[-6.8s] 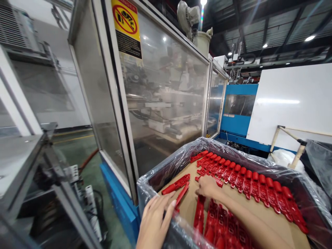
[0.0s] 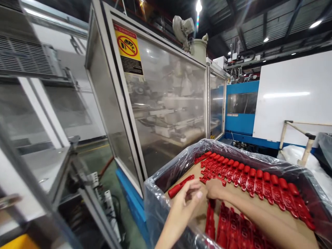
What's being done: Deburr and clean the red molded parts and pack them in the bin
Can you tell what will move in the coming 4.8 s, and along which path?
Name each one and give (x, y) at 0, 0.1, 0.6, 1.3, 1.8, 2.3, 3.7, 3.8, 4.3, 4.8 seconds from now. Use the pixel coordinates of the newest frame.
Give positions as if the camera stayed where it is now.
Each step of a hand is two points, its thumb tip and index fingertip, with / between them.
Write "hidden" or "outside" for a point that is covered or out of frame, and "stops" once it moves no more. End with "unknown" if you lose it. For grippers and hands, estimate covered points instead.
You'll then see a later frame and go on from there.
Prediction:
red molded plastic part: (210, 219) (206, 213) (206, 174) (212, 174) (208, 183) (204, 199) stops
red molded plastic part: (223, 225) (223, 225) (223, 225) (223, 225) (223, 225) hidden (208, 177) (208, 178) (209, 183) (208, 184)
left hand: (200, 192)/(199, 183) (197, 186)/(193, 178) (197, 195)/(193, 184) (193, 193)/(193, 182) (186, 185)/(185, 178) (194, 186)/(186, 178) (200, 200)/(198, 189) (200, 201)/(197, 190) (206, 214)/(201, 202) (211, 223)/(203, 212)
right hand: (200, 191)/(204, 189) (199, 189)/(201, 188) (217, 159)/(214, 155) (218, 157)/(217, 155) (210, 161)/(213, 166) unknown

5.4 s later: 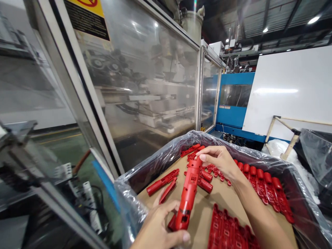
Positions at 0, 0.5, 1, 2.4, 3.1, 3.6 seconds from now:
red molded plastic part: (189, 193) (205, 209) (191, 213) (191, 213) (191, 213) hidden
red molded plastic part: (215, 228) (215, 228) (216, 235) (210, 221) (200, 230) (200, 230)
red molded plastic part: (225, 231) (225, 231) (225, 231) (225, 231) (219, 237) (196, 204)
left hand: (188, 235)/(184, 218) (177, 214)/(171, 177) (180, 206)/(176, 176) (188, 213)/(186, 190) (190, 213)/(187, 189) (187, 227)/(191, 201)
right hand: (198, 157)/(196, 156) (199, 174)/(206, 178) (212, 211)/(218, 203) (209, 182)/(212, 187) (208, 206)/(215, 204) (211, 172)/(209, 169)

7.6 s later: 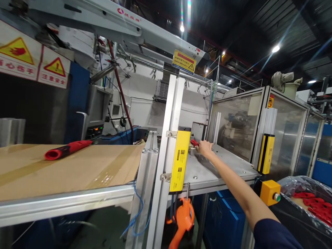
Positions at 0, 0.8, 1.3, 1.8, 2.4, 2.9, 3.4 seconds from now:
left hand: (192, 204)/(196, 199) (192, 210)/(193, 217) (196, 214)/(195, 224) (195, 202)/(194, 211) (197, 207)/(197, 222) (194, 203)/(197, 215) (192, 205)/(198, 216)

